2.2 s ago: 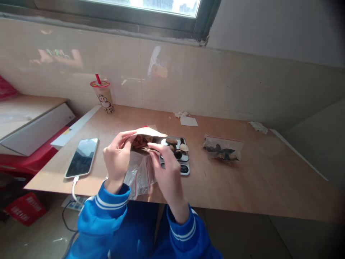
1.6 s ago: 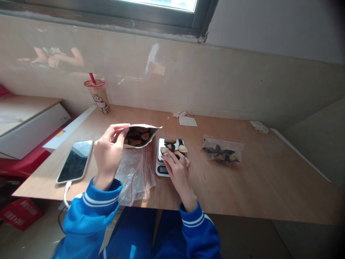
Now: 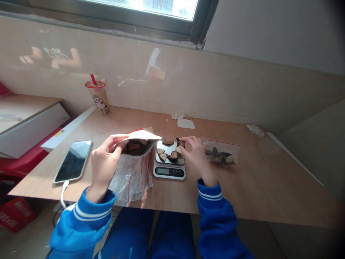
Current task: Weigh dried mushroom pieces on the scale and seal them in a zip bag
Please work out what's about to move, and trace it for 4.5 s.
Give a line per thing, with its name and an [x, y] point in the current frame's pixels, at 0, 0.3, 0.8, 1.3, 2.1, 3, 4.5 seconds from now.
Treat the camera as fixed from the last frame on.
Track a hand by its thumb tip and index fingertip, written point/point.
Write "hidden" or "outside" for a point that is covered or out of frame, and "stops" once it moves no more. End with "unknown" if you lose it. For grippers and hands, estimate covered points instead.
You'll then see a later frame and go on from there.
kraft paper pouch: [138, 143] [141, 144] [140, 139] [138, 133] [127, 122] stops
dark-rimmed dried mushroom slice: [180, 142] [201, 162] [201, 163] [202, 164] [201, 164] [198, 168] [198, 168]
bunch of dark dried mushroom pieces: [172, 155] [172, 155] [172, 155] [172, 155] [172, 155] [172, 155] [168, 148]
right hand: [182, 145]/[179, 141] [202, 165]/[198, 160] [201, 170]/[197, 163] [201, 170]/[197, 163] [203, 170]/[200, 164] [171, 177]/[166, 171] [170, 151]/[168, 150]

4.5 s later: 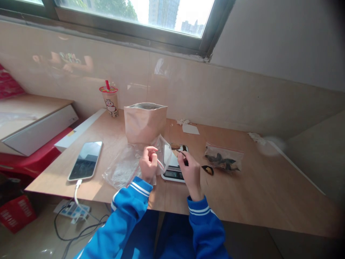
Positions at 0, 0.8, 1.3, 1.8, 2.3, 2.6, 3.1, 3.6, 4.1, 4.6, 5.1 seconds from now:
clear zip bag with red seal: hidden [159, 148] [163, 155] [163, 156] [161, 157] [161, 156] [163, 160] [160, 158] [165, 172] [163, 171] [164, 168]
pale dried mushroom piece: [186, 154] [186, 154] [181, 150] [173, 143] [162, 151] [161, 152] [161, 159] [160, 162] [160, 165] stops
bunch of dark dried mushroom pieces: [178, 151] [166, 146] [164, 152] [163, 153] [164, 158] [163, 160] [164, 166] [164, 169] [163, 171] [162, 174] [162, 174]
right hand: [181, 154]/[178, 153] [164, 139]/[167, 139] [174, 146]/[176, 140] [172, 147]/[173, 142] [174, 135]/[166, 131] [178, 149]/[172, 141] [182, 151]/[171, 148] [156, 176]/[168, 150] [175, 166]/[178, 152] [169, 178]/[163, 168] [186, 163]/[173, 162]

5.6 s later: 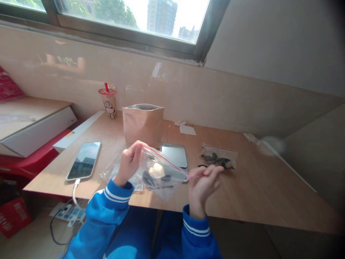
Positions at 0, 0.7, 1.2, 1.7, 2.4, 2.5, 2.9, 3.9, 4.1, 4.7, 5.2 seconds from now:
clear zip bag with red seal: [160, 173] [154, 167] [161, 166] [152, 164] [151, 149] [147, 150] [134, 153] [171, 173] [172, 172] [168, 176] [167, 166]
pale dried mushroom piece: [157, 170] [158, 169] [163, 164] [156, 165] [156, 156] [151, 158] [135, 158] [171, 175] [172, 176] [165, 180] [163, 172]
bunch of dark dried mushroom pieces: [156, 181] [151, 176] [160, 173] [149, 172] [150, 159] [145, 157] [127, 159] [179, 179] [181, 180] [177, 184] [172, 179]
left hand: [139, 145]/[144, 151] [133, 151]/[143, 157] [143, 148]/[148, 156] [137, 152]/[145, 158] [147, 163]/[151, 150] [158, 166]/[151, 151] [143, 166]/[138, 159] [154, 161]/[157, 161] [152, 157]/[158, 160] [146, 158]/[154, 156] [173, 183]/[169, 167]
right hand: [223, 168]/[205, 175] [171, 155]/[168, 153] [181, 156]/[178, 158] [191, 159]/[183, 155] [172, 157]/[167, 157] [167, 161]/[162, 161] [189, 162]/[189, 164] [192, 162]/[185, 159] [198, 163]/[187, 160] [185, 171]/[182, 171] [190, 170]/[185, 169]

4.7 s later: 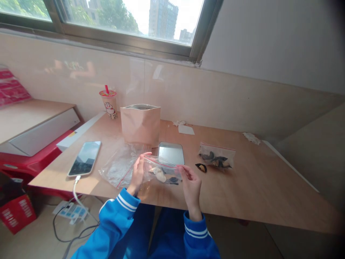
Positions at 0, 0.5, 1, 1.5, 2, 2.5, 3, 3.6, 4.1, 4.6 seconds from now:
clear zip bag with red seal: [163, 172] [162, 162] [156, 159] [156, 159] [165, 170] [165, 173] [168, 168] [164, 174] stops
pale dried mushroom piece: [160, 176] [158, 168] [153, 163] [160, 164] [164, 173] [165, 173] [171, 169] [158, 176] stops
bunch of dark dried mushroom pieces: [172, 180] [167, 175] [155, 172] [156, 169] [171, 178] [164, 183] [173, 175] [171, 179] stops
left hand: [142, 154]/[150, 154] [167, 178]/[165, 163] [164, 176]/[158, 160] [165, 174]/[164, 167] [162, 185]/[161, 163] [154, 172]/[153, 166] [154, 170]/[156, 162] [147, 157]/[149, 161] [146, 158]/[153, 158] [149, 159]/[148, 162]
right hand: [180, 167]/[177, 167] [183, 166]/[180, 166] [183, 174]/[176, 171] [180, 167]/[172, 165] [191, 163]/[179, 169] [206, 163]/[179, 161] [182, 165]/[176, 162] [181, 162]/[174, 169] [182, 166]/[180, 171] [183, 167]/[180, 166]

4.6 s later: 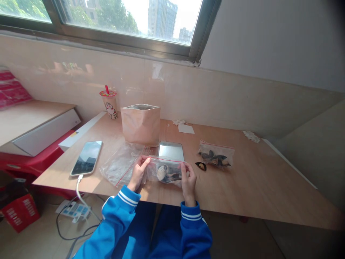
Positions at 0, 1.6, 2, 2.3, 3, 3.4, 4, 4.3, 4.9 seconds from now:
right hand: [183, 165]/[180, 165] [183, 166]/[182, 166] [179, 166]/[177, 166] [178, 166]/[176, 166] [176, 167]/[175, 166] [176, 168]/[176, 169] [175, 168]/[175, 165] [174, 169]/[172, 170] [174, 168]/[173, 170]

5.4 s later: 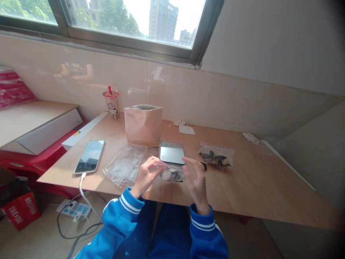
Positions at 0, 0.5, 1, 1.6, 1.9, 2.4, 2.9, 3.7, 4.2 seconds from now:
clear zip bag with red seal: [171, 173] [166, 176] [166, 176] [164, 165] [160, 165] [150, 166] [145, 168] [179, 170] hidden
pale dried mushroom piece: [167, 175] [165, 179] [163, 173] [161, 166] [156, 165] [148, 165] [142, 167] [178, 173] hidden
bunch of dark dried mushroom pieces: [176, 177] hidden hidden [168, 169] [163, 169] [154, 172] [151, 174] [188, 180] hidden
left hand: [165, 167]/[166, 168] [166, 165]/[168, 166] [169, 164]/[169, 167] [158, 156]/[160, 156] [160, 155]/[160, 155] [146, 150]/[146, 153] [138, 148]/[142, 153] [153, 159]/[159, 161] [127, 143]/[125, 137]
right hand: [184, 167]/[180, 160] [175, 164]/[168, 167] [173, 165]/[167, 166] [173, 157]/[166, 156] [168, 154]/[162, 152] [162, 156]/[156, 159] [164, 159]/[161, 164] [210, 154]/[203, 159] unknown

